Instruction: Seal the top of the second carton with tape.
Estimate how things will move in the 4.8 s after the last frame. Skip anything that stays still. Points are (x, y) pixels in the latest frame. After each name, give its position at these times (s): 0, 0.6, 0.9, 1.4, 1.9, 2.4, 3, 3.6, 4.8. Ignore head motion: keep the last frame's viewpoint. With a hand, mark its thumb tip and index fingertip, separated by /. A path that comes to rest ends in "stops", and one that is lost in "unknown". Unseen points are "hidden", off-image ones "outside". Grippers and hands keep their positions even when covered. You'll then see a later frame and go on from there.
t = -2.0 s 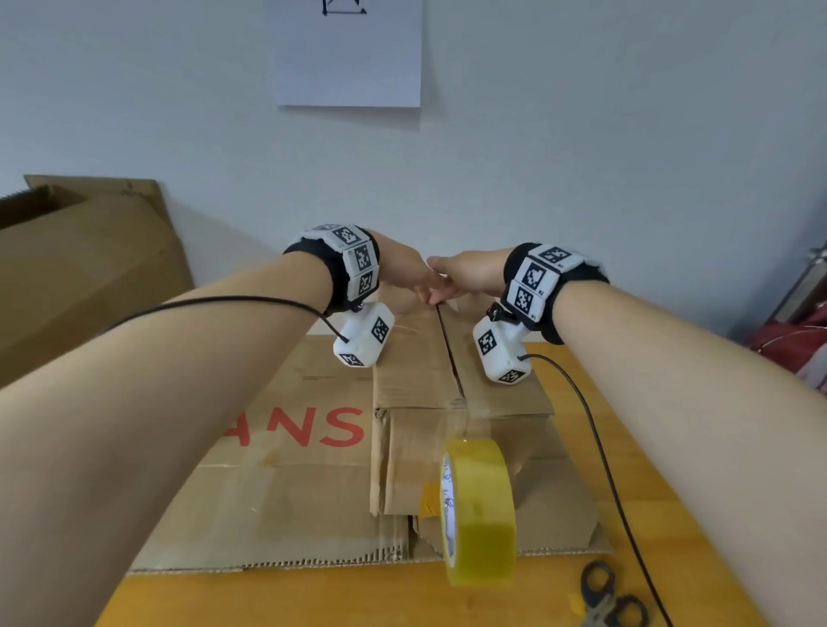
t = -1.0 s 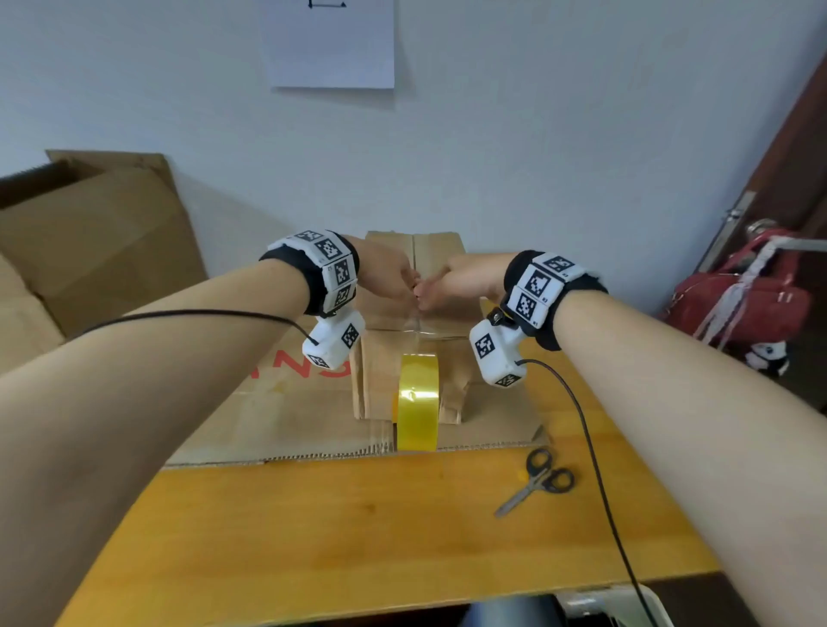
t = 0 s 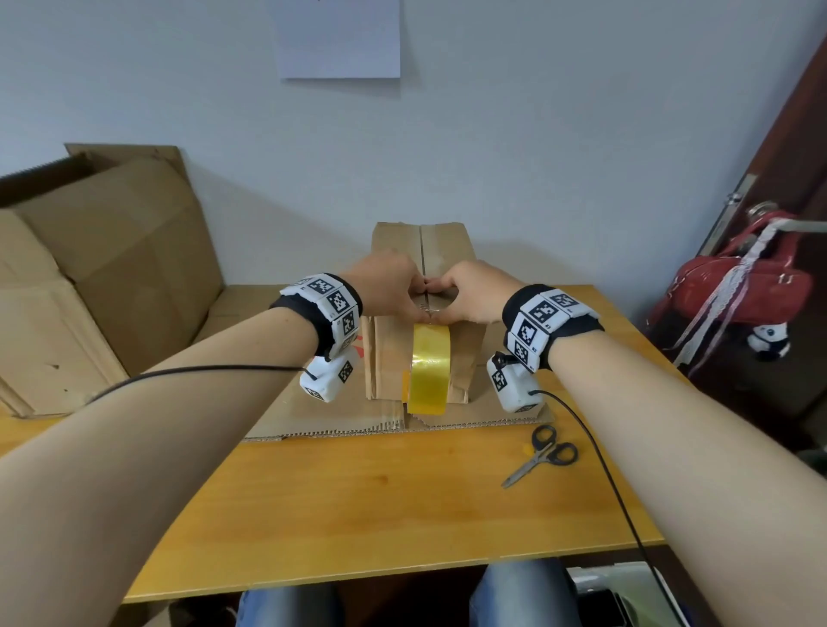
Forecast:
roll of yellowish packing tape: (429, 368) (429, 368) (429, 368) (429, 368) (429, 368) (429, 368) (429, 368) (439, 374) (448, 379)
black-handled scissors: (541, 455) (541, 455) (541, 455) (541, 455) (542, 449) (569, 419) (553, 302) (479, 285) (458, 292)
left hand: (434, 317)/(398, 305) (436, 310)/(416, 313) (484, 291)/(497, 292) (556, 403)/(562, 409) (546, 463)/(523, 459) (575, 436)/(563, 433) (493, 277)/(496, 311) (442, 340)/(437, 360) (446, 346)/(448, 362)
right hand: (425, 319)/(418, 286) (429, 308)/(420, 285) (505, 286)/(489, 284) (564, 416)/(571, 424) (556, 448)/(561, 444) (585, 392)/(592, 390) (550, 270)/(536, 280) (461, 246)/(485, 262) (430, 271)/(478, 271)

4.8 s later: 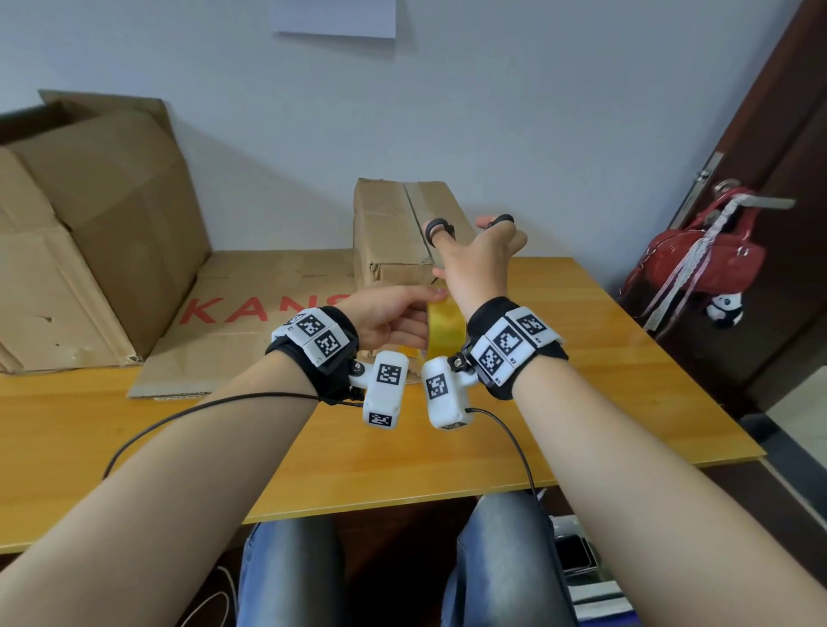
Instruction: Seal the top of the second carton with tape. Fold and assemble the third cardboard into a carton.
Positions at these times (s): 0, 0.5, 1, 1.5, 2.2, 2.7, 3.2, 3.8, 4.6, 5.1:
small cardboard carton with white label: (407, 252) (407, 252) (407, 252) (407, 252) (407, 252) (407, 252) (407, 252) (407, 252) (407, 252) (414, 271)
roll of yellowish packing tape: (446, 327) (444, 324) (446, 327) (448, 331) (442, 352) (459, 363) (487, 351) (563, 314) (584, 332) (597, 345)
black-handled scissors: (459, 243) (480, 233) (454, 240) (461, 248) (500, 308) (504, 369) (518, 365) (520, 388) stops
left hand: (445, 296)/(446, 311) (446, 294)/(444, 310) (447, 298)/(443, 316) (449, 299)/(446, 315) (447, 326)/(442, 341) (466, 333)/(460, 348) (492, 321)/(481, 338) (528, 306)/(536, 305) (433, 223)/(452, 222) (430, 262)/(424, 261)
right hand: (431, 224)/(475, 226) (456, 213)/(494, 217) (429, 222)/(471, 224) (430, 236)/(478, 230) (497, 275)/(502, 314) (512, 347)/(514, 352) (514, 354)/(514, 361) (552, 316)/(556, 307) (520, 234)/(504, 227) (432, 259)/(432, 251)

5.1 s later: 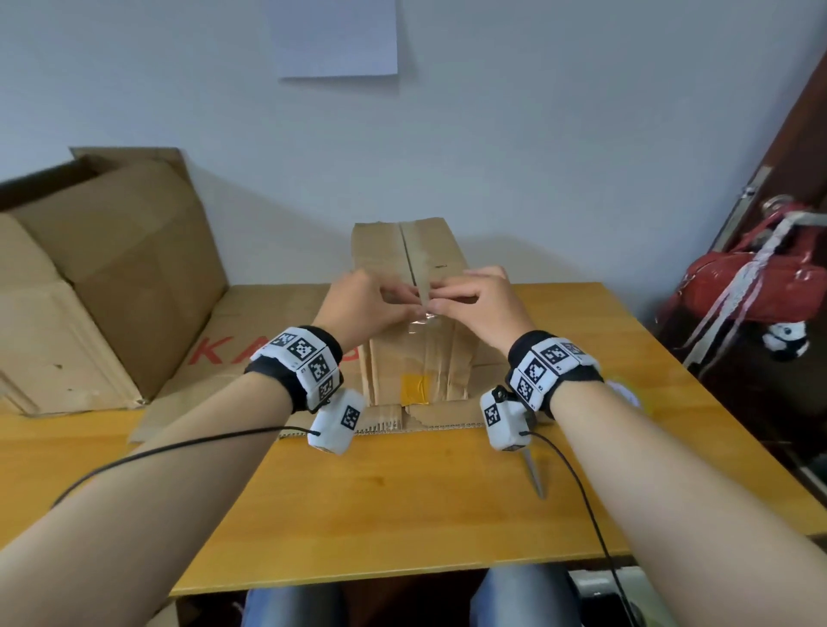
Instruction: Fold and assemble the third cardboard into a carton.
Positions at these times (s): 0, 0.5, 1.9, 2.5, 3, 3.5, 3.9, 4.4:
small cardboard carton with white label: (413, 313) (410, 314) (373, 303) (334, 291) (341, 305) (345, 313) (331, 315) (338, 282)
left hand: (426, 307)/(420, 305) (412, 302)/(408, 301) (314, 297)/(323, 297) (342, 243)/(310, 230) (241, 207)/(274, 228) (267, 192)/(208, 192) (282, 277)/(325, 247) (221, 249)/(253, 248)
right hand: (429, 303)/(430, 293) (434, 296)/(437, 275) (466, 288)/(456, 292) (331, 257)/(360, 228) (328, 232)/(314, 202) (414, 229)/(401, 220) (366, 255)/(328, 242) (372, 231)/(365, 243)

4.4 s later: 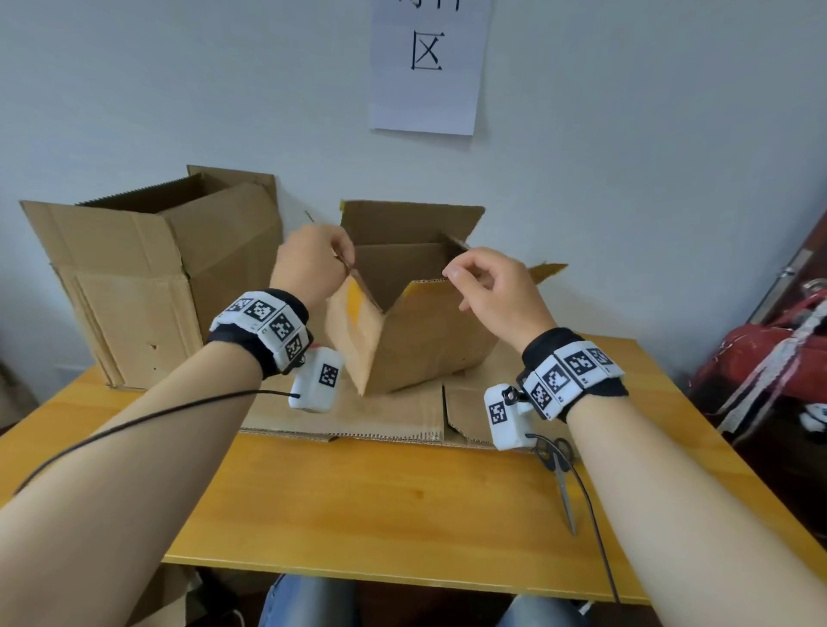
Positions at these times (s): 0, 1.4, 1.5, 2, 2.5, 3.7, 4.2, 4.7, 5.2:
small cardboard carton with white label: (420, 304) (420, 318) (421, 319) (429, 306) (453, 315) (656, 332) (673, 334) (666, 334) (666, 334)
black-handled scissors: (560, 474) (560, 474) (560, 474) (560, 474) (560, 474) (560, 474) (560, 474) (560, 474) (580, 490)
left hand: (326, 265)/(352, 267) (377, 315)/(333, 295) (360, 299)/(330, 288) (351, 280)/(359, 291) (416, 246)/(427, 311) (638, 368)/(612, 335) (653, 383)/(644, 369) (557, 382)/(565, 388) (530, 417)/(533, 425)
right hand: (456, 265)/(448, 274) (515, 307)/(521, 288) (523, 308)/(529, 291) (506, 264)/(509, 236) (449, 272)/(442, 252) (745, 313)/(744, 303) (754, 358)/(803, 334) (601, 401)/(589, 397) (548, 463)/(546, 467)

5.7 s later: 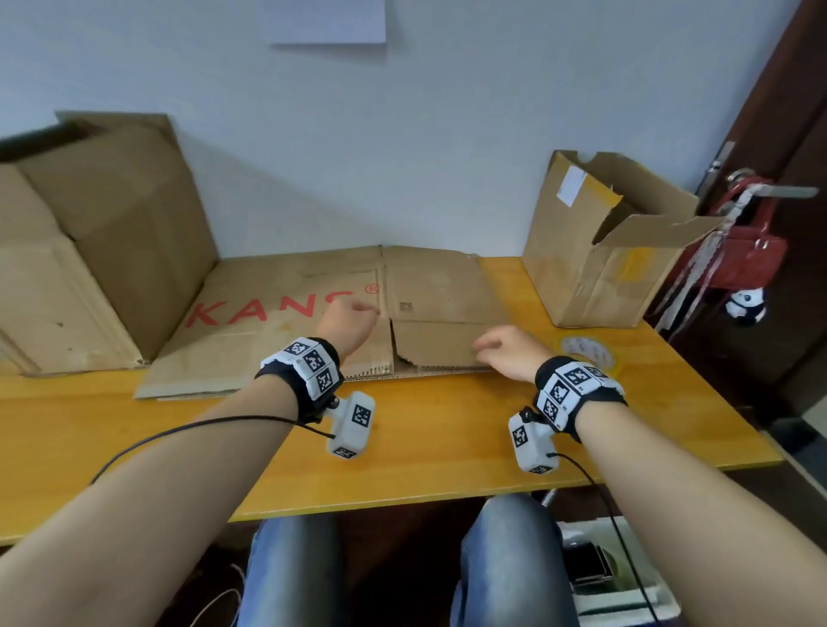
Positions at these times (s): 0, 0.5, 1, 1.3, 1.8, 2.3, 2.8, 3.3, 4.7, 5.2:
large cardboard carton printed KANS: (336, 317) (336, 317) (336, 317) (336, 317) (333, 323) (337, 322) (335, 316) (330, 292) (336, 283) (327, 279)
left hand: (370, 313)/(381, 308) (302, 341)/(303, 344) (306, 346)/(299, 348) (319, 350)/(307, 354) (351, 376)/(318, 362) (354, 387)/(343, 347) (321, 342)/(329, 320) (327, 280)/(315, 266) (127, 239)/(126, 295) (147, 240)/(136, 249)
right hand: (480, 352)/(471, 347) (390, 362)/(416, 332) (395, 379)/(418, 352) (396, 377)/(418, 354) (397, 378)/(420, 359) (397, 377)/(418, 354) (399, 356)/(426, 314) (451, 291)/(467, 278) (511, 265)/(501, 298) (506, 259)/(509, 243)

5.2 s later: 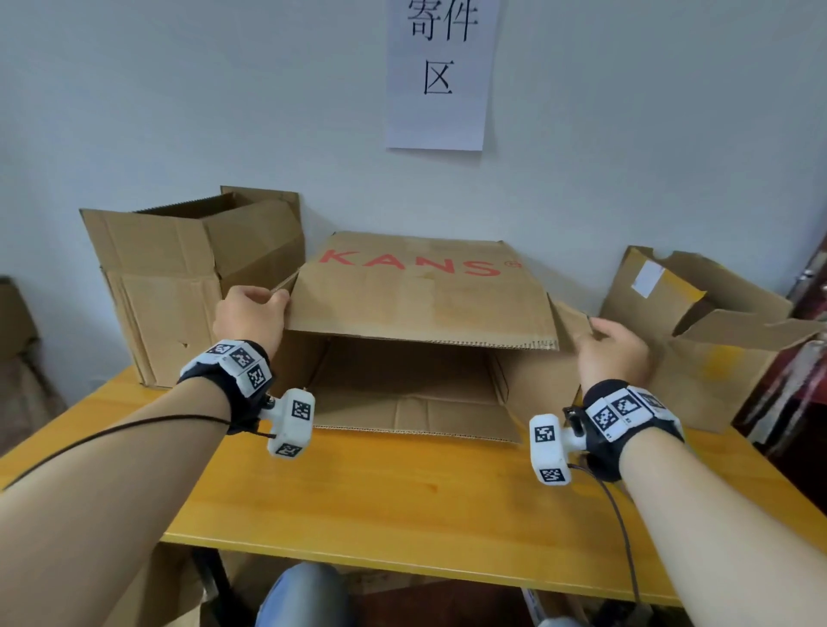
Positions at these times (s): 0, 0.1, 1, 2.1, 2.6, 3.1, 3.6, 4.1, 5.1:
large cardboard carton printed KANS: (420, 334) (422, 335) (372, 331) (414, 338) (412, 336) (410, 336) (408, 334) (400, 328) (425, 283)
left hand: (280, 285)/(268, 291) (275, 287)/(260, 284) (268, 308)/(262, 317) (295, 300)/(297, 297) (297, 301)/(296, 295) (295, 295)/(292, 291) (292, 294)/(293, 290) (260, 258)/(263, 250) (263, 275)/(216, 248)
right hand: (585, 338)/(588, 324) (583, 323)/(586, 306) (484, 327)/(484, 337) (533, 315)/(538, 318) (530, 315)/(541, 320) (528, 315)/(539, 324) (527, 311)/(535, 318) (511, 299)/(547, 278) (585, 287)/(585, 302)

